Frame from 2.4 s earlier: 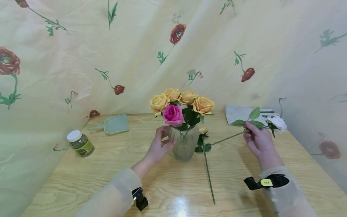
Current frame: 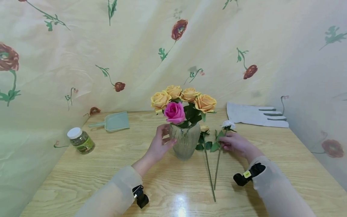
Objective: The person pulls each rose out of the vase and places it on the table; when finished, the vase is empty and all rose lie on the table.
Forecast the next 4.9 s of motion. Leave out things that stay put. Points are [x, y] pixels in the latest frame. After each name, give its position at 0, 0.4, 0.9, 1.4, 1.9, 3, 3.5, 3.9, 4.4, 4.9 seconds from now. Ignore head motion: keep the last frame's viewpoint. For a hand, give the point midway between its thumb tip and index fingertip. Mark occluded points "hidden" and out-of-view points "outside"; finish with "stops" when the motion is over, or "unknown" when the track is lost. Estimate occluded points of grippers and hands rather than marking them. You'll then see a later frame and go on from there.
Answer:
white rose: [228, 125] [221, 126] [218, 128] [218, 129] stops
yellow rose: [205, 103] [205, 103] [205, 103] [205, 103] [205, 103] [206, 103] [211, 99] [221, 90] [240, 91] [260, 90]
right hand: [225, 140] [225, 142] [223, 141] [225, 140] [220, 127] [206, 113] [207, 110] [216, 103] [232, 104] [249, 100]

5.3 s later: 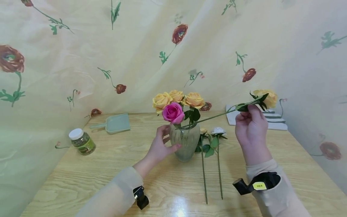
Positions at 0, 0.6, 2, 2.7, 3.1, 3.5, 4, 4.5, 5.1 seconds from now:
yellow rose: [266, 99] [272, 111] [235, 122] [227, 132] stops
right hand: [255, 105] [266, 113] [238, 129] [234, 139] [230, 138] [234, 133] [222, 119] [207, 114] [200, 116]

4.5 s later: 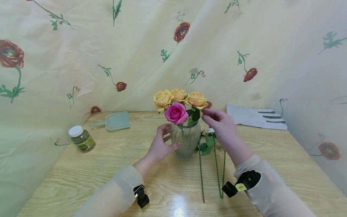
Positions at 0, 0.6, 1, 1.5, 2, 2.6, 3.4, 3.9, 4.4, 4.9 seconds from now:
yellow rose: [197, 100] [195, 100] [195, 102] [207, 94] [217, 91] [237, 85] [269, 95] [262, 104] [255, 112] [250, 119]
right hand: [208, 113] [201, 115] [199, 113] [205, 103] [214, 101] [231, 93] [259, 98] unknown

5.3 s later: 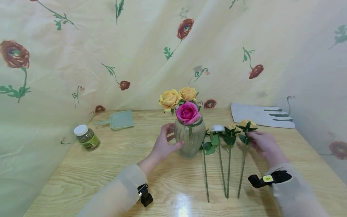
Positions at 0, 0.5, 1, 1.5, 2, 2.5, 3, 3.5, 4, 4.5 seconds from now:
yellow rose: [247, 126] [243, 132] stops
pink rose: [188, 113] [188, 113] [188, 113] [188, 113] [188, 113] [188, 113] [188, 113] [185, 113] [192, 106] [215, 95]
right hand: [252, 133] [251, 139] [255, 139] [258, 128] [244, 118] [221, 116] [202, 119] [196, 119] [201, 115] [214, 101]

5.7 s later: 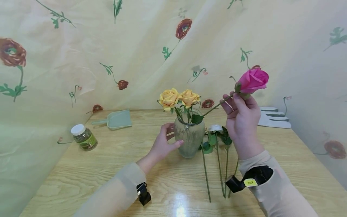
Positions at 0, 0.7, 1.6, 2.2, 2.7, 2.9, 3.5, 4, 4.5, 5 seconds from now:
pink rose: [253, 80] [289, 78] [312, 95] [284, 98] [272, 110] [266, 118] [255, 128] [254, 131] [256, 133] [256, 133]
right hand: [241, 91] [271, 87] [297, 101] [285, 109] [277, 119] [273, 126] [261, 136] [258, 141] [261, 135] [239, 117]

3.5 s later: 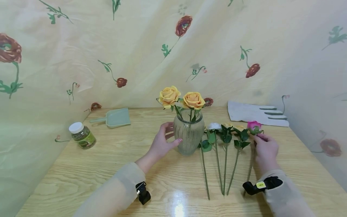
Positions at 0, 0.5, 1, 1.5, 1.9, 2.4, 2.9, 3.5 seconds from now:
yellow rose: [194, 101] [194, 101] [194, 101] [194, 101] [194, 101] [194, 101] [192, 99] [198, 95]
right hand: [259, 134] [256, 139] [259, 133] [239, 115] [212, 114] [201, 113] [196, 111] [200, 105]

